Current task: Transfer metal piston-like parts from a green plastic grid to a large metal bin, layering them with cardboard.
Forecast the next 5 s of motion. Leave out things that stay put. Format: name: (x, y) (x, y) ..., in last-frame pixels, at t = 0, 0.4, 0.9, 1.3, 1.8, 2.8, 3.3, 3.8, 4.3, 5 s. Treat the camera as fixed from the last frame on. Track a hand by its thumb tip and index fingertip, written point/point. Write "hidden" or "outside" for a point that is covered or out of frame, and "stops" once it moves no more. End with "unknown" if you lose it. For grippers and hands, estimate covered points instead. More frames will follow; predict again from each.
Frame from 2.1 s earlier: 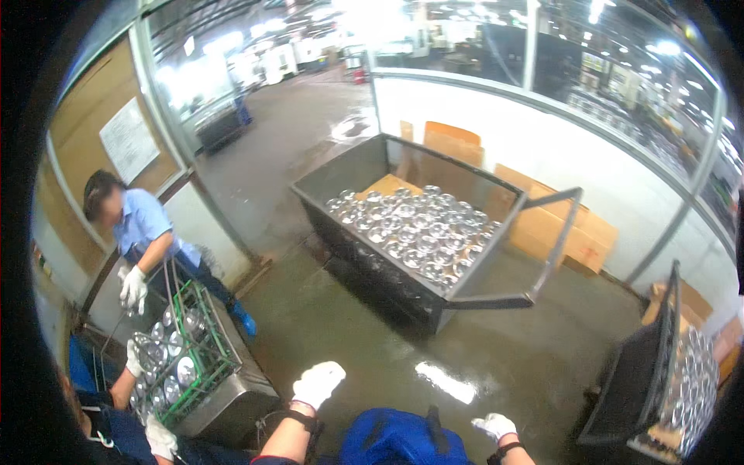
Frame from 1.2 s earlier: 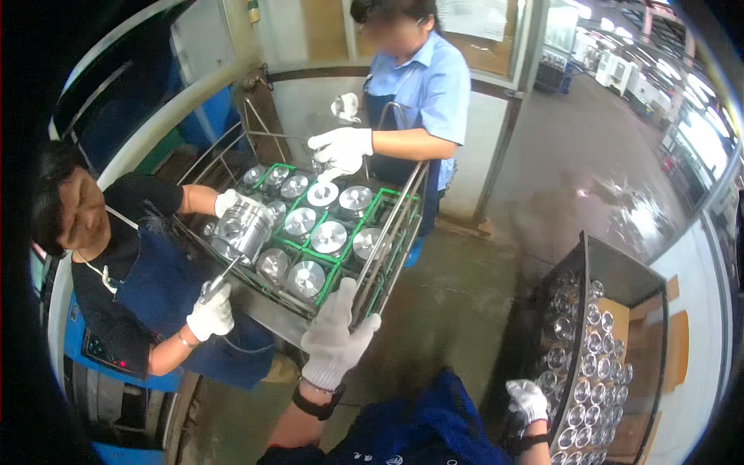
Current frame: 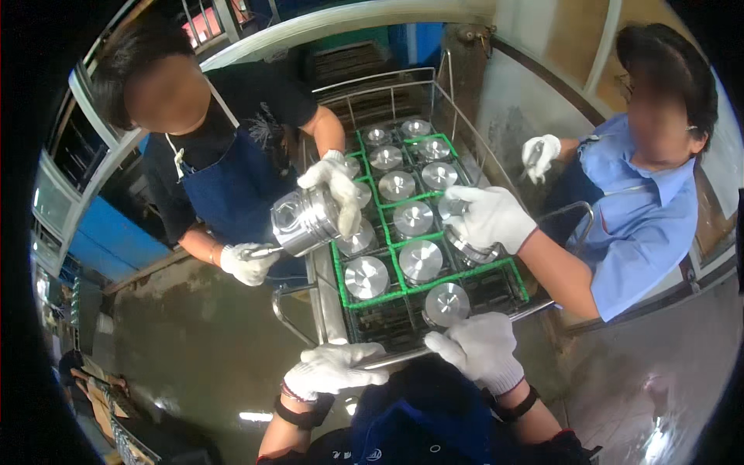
shiny metal piston: (307, 220) (307, 220) (307, 220) (307, 220) (307, 220) (398, 237) (541, 349) (632, 423) outside outside
shiny metal piston: hidden hidden hidden hidden (490, 267) (557, 330) hidden hidden hidden hidden
left hand: (388, 380)/(379, 369) (386, 382)/(374, 357) (380, 386)/(372, 357) (386, 382)/(372, 357) (388, 273)/(386, 250) (384, 225)/(389, 214) (445, 353)/(481, 302) (620, 423)/(630, 415) outside outside
right hand: (430, 341)/(460, 347) (415, 364)/(450, 348) (421, 371)/(442, 351) (424, 368)/(441, 347) (451, 311)/(468, 312) (459, 292)/(454, 286) (559, 397)/(564, 399) outside outside outside

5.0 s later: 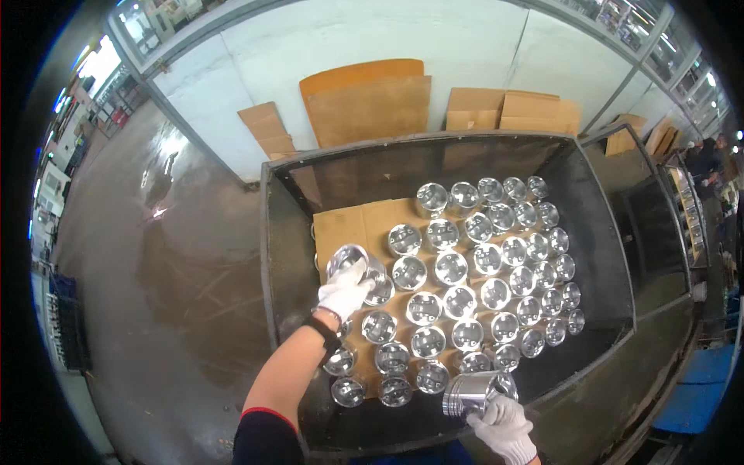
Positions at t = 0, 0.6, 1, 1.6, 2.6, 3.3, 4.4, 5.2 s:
shiny metal piston: (349, 265) (367, 250) stops
shiny metal piston: (474, 393) (476, 348) (419, 221) (389, 200) stops
left hand: (370, 284)/(364, 260) (376, 269)/(375, 251) (277, 293)/(243, 253) (276, 291)/(247, 253) (323, 464)/(324, 451) outside outside outside
right hand: (472, 418)/(486, 422) (478, 381)/(492, 379) (419, 249)/(430, 246) (389, 230)/(391, 214) outside outside outside unknown

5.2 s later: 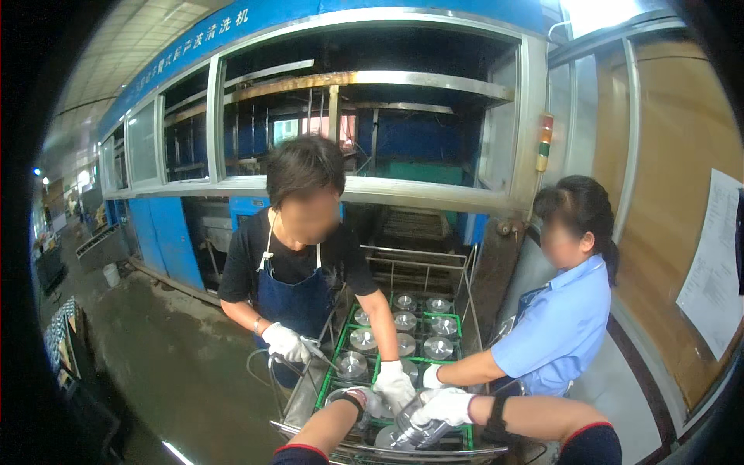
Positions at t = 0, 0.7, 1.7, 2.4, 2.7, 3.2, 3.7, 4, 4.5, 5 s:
shiny metal piston: (374, 403) (366, 438) hidden hidden hidden hidden hidden hidden hidden hidden
shiny metal piston: (418, 427) outside hidden hidden hidden hidden hidden hidden hidden hidden
left hand: (374, 412)/(367, 409) (357, 431)/(365, 393) unknown
right hand: (411, 422)/(412, 418) outside unknown

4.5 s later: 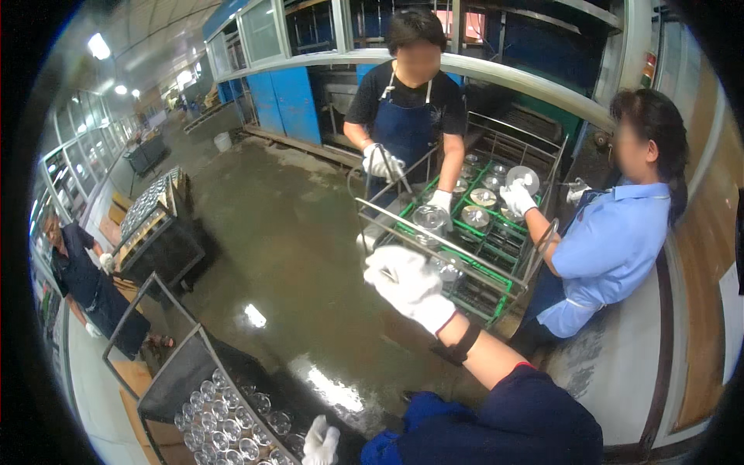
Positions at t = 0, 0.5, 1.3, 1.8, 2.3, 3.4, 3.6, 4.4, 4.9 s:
shiny metal piston: (429, 222) (429, 222) (424, 228) (439, 203) (344, 227) (303, 374) (312, 352) (343, 419) outside
shiny metal piston: hidden hidden hidden hidden hidden (464, 251) (457, 219) (421, 322) (372, 446)
left hand: (331, 428)/(318, 415) (389, 243)/(382, 224) (423, 252)/(424, 236) (431, 208)/(446, 208) (329, 238)/(342, 214) (300, 382)/(294, 367) (314, 358)/(307, 337) (368, 416)/(341, 408) outside
right hand: (372, 274)/(373, 267) (449, 273)/(460, 267) (458, 281)/(471, 286) (459, 280)/(472, 284) (452, 253)/(463, 257) (460, 247)/(463, 247) (469, 214)/(465, 211) (433, 324)/(419, 318) (383, 447)/(360, 446)

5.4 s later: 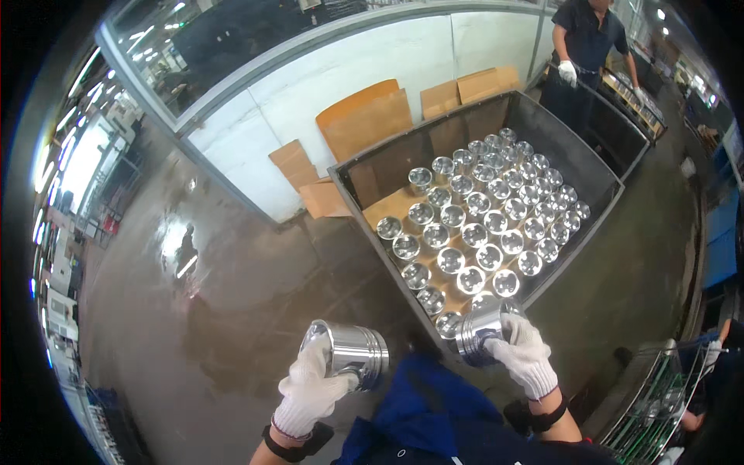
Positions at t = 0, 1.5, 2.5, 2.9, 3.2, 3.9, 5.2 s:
shiny metal piston: (346, 355) (379, 214) stops
shiny metal piston: (488, 334) (419, 202) (398, 194) (398, 194) (398, 194) hidden hidden
creased brown cardboard sheet: (486, 85) (486, 85) (486, 85) (486, 85) (486, 85) (464, 189) (451, 205)
left hand: (350, 381)/(349, 347) (388, 228)/(385, 231) (358, 219)/(349, 219) (362, 218)/(352, 221) (364, 213)/(360, 217) (354, 191)/(359, 193) (371, 181)/(368, 183)
right hand: (491, 343)/(488, 327) (403, 218)/(414, 217) (364, 228)/(373, 237) (371, 273)/(386, 266) (365, 249)/(389, 260) (462, 217)/(456, 227) (466, 282)/(467, 287)

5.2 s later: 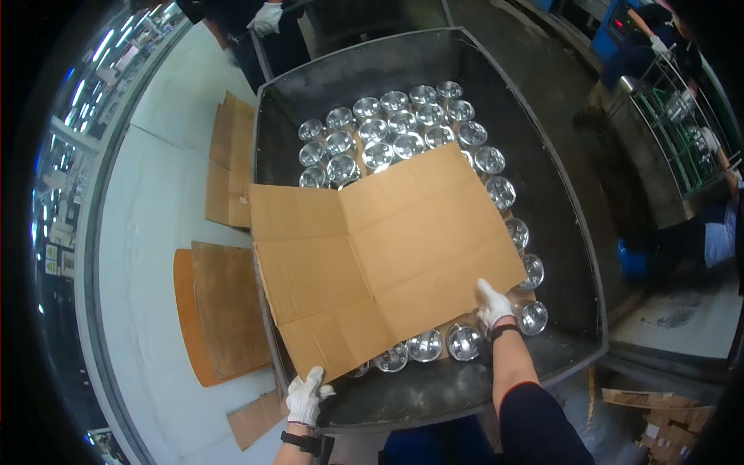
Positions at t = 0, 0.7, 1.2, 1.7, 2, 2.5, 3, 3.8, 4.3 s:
creased brown cardboard sheet: (378, 262) (412, 299) (403, 296) (408, 293) (413, 293) (407, 292) (420, 284) stops
left hand: (318, 370)/(317, 369) (326, 411)/(309, 421) (349, 357)/(328, 330) (366, 357)/(343, 330) (372, 365)/(343, 331) (362, 337)/(334, 296) (404, 360)/(389, 337) (442, 450)/(436, 421) (557, 416)/(544, 397)
right hand: (482, 281)/(483, 279) (533, 330)/(536, 329) (431, 375)/(446, 346) (470, 348)/(490, 317) (478, 355)/(506, 313) (476, 391)/(494, 364) (471, 381)/(487, 378) (531, 425)/(549, 412) (572, 453)/(575, 448)

